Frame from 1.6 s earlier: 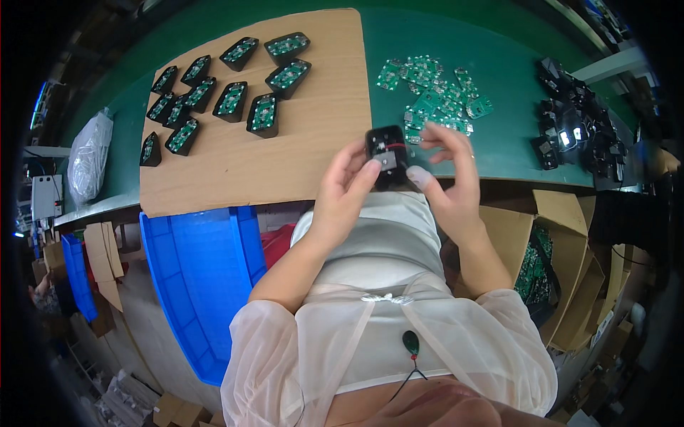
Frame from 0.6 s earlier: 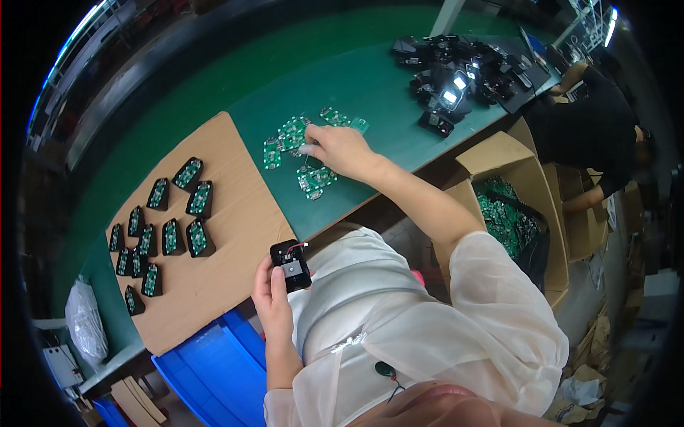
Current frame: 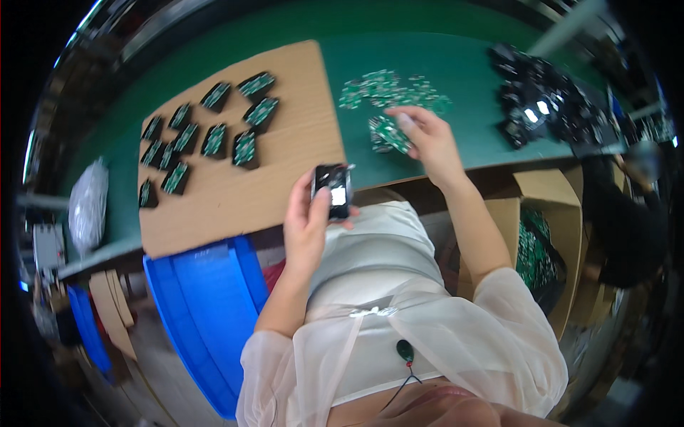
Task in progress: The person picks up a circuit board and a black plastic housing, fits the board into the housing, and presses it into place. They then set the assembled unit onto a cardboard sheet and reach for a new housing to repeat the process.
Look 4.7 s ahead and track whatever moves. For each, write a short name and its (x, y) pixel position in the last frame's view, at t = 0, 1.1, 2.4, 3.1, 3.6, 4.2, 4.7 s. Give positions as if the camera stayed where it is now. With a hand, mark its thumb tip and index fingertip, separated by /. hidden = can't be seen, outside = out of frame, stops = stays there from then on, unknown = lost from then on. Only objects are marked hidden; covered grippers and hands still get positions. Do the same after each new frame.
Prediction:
black plastic housing: (332, 192) (346, 195) (340, 212) (320, 211) (326, 204) (323, 214) (325, 214)
green circuit board: (391, 133) (391, 179) (357, 207) (340, 212) (341, 207) stops
left hand: (325, 187)/(326, 168) (337, 192)/(344, 172) (349, 203)/(341, 172) (337, 204)/(331, 189) (340, 204)/(336, 195) (338, 209)/(326, 183) (337, 214)/(318, 187)
right hand: (400, 118)/(390, 110) (400, 176)/(400, 159) (368, 203)/(371, 195) (355, 195)/(354, 186) (357, 201)/(353, 193) (367, 204)/(362, 200) (362, 206)/(355, 201)

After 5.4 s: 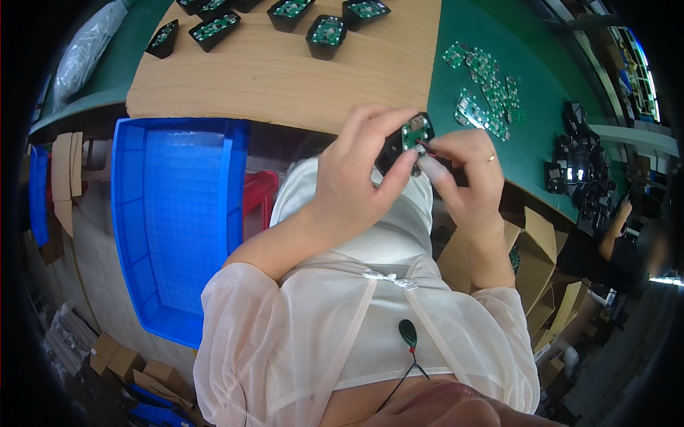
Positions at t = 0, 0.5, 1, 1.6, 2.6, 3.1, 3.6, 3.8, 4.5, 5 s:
black plastic housing: (400, 144) (411, 145) (403, 143) (384, 142) (393, 141) (404, 127) (204, 51) (193, 43) (562, 54) hidden
green circuit board: (416, 142) (422, 142) (401, 167) (373, 186) (398, 140) (405, 127) (207, 49) (194, 42) (561, 54) hidden
pile of black plastic housings: (581, 167) (581, 167) (581, 167) (581, 167) (581, 167) (581, 167) (581, 167) (581, 167) (581, 167) (563, 150)
left hand: (407, 151)/(410, 111) (416, 157)/(417, 116) (390, 150)/(392, 118) (397, 142)/(399, 118) (383, 151)/(379, 113) (336, 133)/(329, 102) (185, 55)/(186, 52) (179, 43)/(176, 45) (550, 135)/(572, 125) (567, 100)/(568, 90)
right hand: (424, 159)/(433, 145) (421, 144)/(428, 126) (418, 167)/(434, 140) (405, 171)/(401, 158) (411, 159)/(405, 141) (356, 150)/(364, 101) (561, 162)/(566, 159) (574, 187)/(577, 189) (587, 198)/(591, 197) (591, 202)/(590, 200)

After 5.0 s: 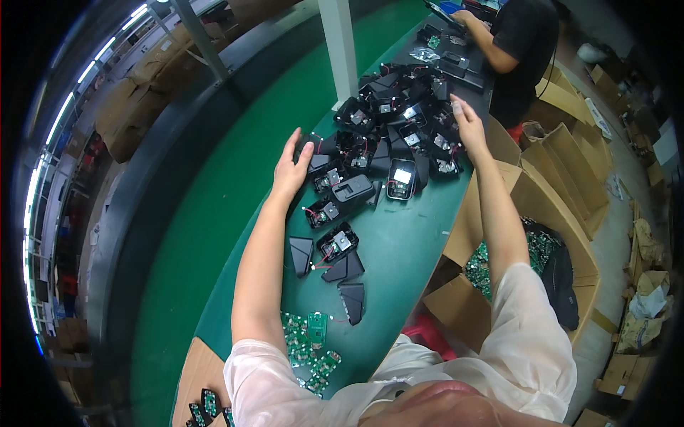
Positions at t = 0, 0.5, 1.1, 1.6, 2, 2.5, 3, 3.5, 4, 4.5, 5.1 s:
black plastic housing: hidden (417, 239) (419, 250) (419, 250) (419, 250) (419, 250) (419, 250) (419, 250) (419, 250) (419, 250) (424, 262)
pile of black plastic housings: (383, 144) (371, 182) (370, 173) (370, 176) (376, 175) (373, 185) (374, 188) (378, 185) (378, 177) (368, 175) (373, 183)
left hand: (310, 143)/(299, 128) (299, 146)/(306, 147) (297, 151)/(303, 152) (300, 150)/(305, 151) (300, 149)/(305, 151) (299, 150)/(305, 152) (296, 149)/(304, 151) (298, 148)/(305, 150) (304, 148)/(305, 141) (282, 227)/(268, 202) (424, 294)/(441, 272)
right hand: (455, 101)/(451, 95) (399, 173)/(402, 152) (446, 108)/(445, 99) (436, 64)/(427, 69) (434, 98)/(426, 97) (361, 66)/(362, 57) (371, 92)/(375, 92) (417, 74)/(417, 76) (468, 92)/(456, 94) (454, 148)/(448, 139) (461, 144)/(467, 134)

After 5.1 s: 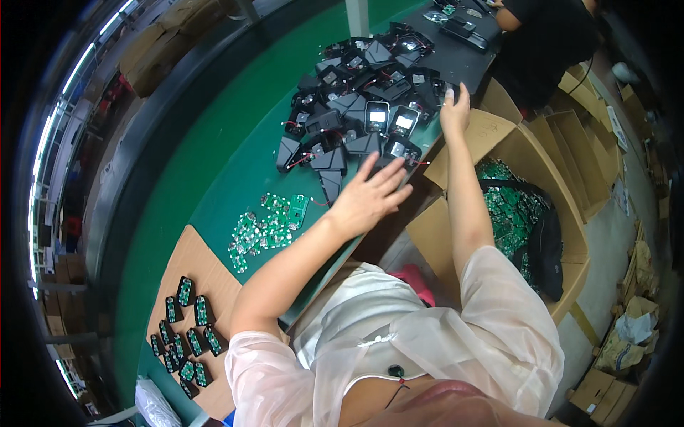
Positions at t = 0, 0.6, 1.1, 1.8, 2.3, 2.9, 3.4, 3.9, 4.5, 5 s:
black plastic housing: (397, 174) (396, 186) (377, 189) (306, 347) (290, 352) (272, 332) (262, 322) (268, 319) stops
green circuit board: hidden hidden hidden (289, 259) (289, 259) (291, 259) (293, 272) (297, 271) (261, 322) (267, 316)
left hand: (395, 208)/(412, 187) (352, 189)/(371, 177) (360, 245)/(353, 219) (315, 340)/(307, 325) (294, 349)/(278, 336) (275, 331)/(261, 320) (260, 320)/(259, 311) (265, 316)/(264, 308) (274, 311)/(266, 307) (271, 314)/(263, 308)
right hand: (449, 89)/(458, 82) (433, 113)/(436, 100) (384, 203)/(391, 185) (326, 350)/(312, 350) (314, 343)/(303, 339) (302, 259)/(289, 250) (305, 274)/(297, 264) (307, 267)/(298, 258) (277, 325)/(270, 307) (280, 318)/(276, 301)

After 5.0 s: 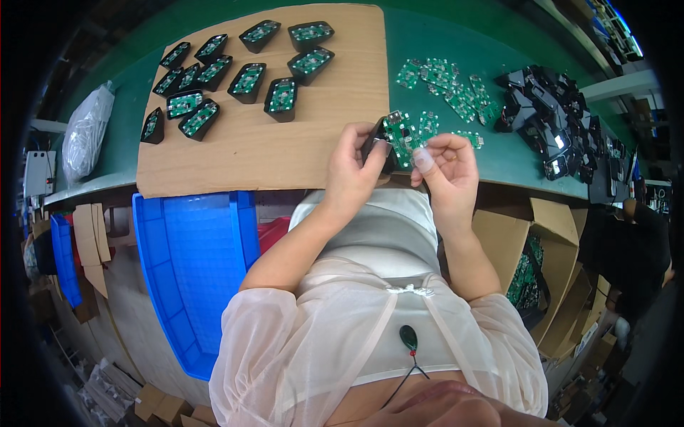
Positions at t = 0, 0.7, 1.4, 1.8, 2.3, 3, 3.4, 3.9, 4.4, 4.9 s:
black plastic housing: (379, 147) (384, 156) (388, 156) (386, 159) (383, 158) (382, 155) (379, 153) (379, 156) (394, 159) (385, 169)
green circuit board: (403, 138) (403, 162) (407, 163) (408, 168) (405, 156) (399, 151) (395, 156) (396, 161) (406, 156) (414, 168)
left hand: (386, 141)/(378, 128) (400, 159)/(396, 131) (402, 163)/(404, 154) (402, 164)/(397, 135) (399, 158)/(394, 130) (392, 155)/(390, 130) (391, 155)/(385, 130) (388, 158)/(382, 132) (398, 164)/(394, 138) (382, 155)/(392, 143)
right hand: (421, 155)/(433, 139) (416, 160)/(420, 149) (417, 168)/(421, 160) (426, 171)/(432, 161) (424, 181)/(423, 172) (414, 178)/(416, 174) (416, 176)/(417, 166) (427, 172)/(432, 144) (408, 160)/(413, 147) (428, 177)/(442, 142)

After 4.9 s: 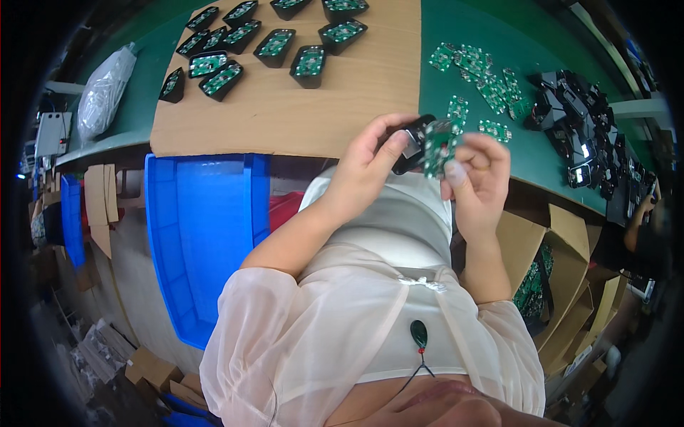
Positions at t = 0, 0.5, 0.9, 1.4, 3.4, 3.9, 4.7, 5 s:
black plastic housing: (409, 144) (416, 161) (435, 136) (412, 108) (191, 98) stops
green circuit board: (439, 147) (412, 193) (448, 136) (415, 106) (188, 95) stops
black plastic housing: hidden hidden hidden hidden hidden (531, 69) (427, 125) (424, 169)
left hand: (407, 131)/(418, 121) (415, 163)/(411, 140) (414, 140)/(415, 128) (413, 139)/(401, 111) (158, 116)/(152, 116) (345, 126)/(354, 111) (425, 119)/(429, 99) (421, 156)/(431, 135)
right hand: (452, 160)/(470, 126) (419, 196)/(417, 177) (441, 167)/(449, 145) (425, 152)/(428, 130) (567, 103)/(567, 89) (543, 74)/(546, 67) (444, 163)/(467, 130) (438, 162)/(431, 146)

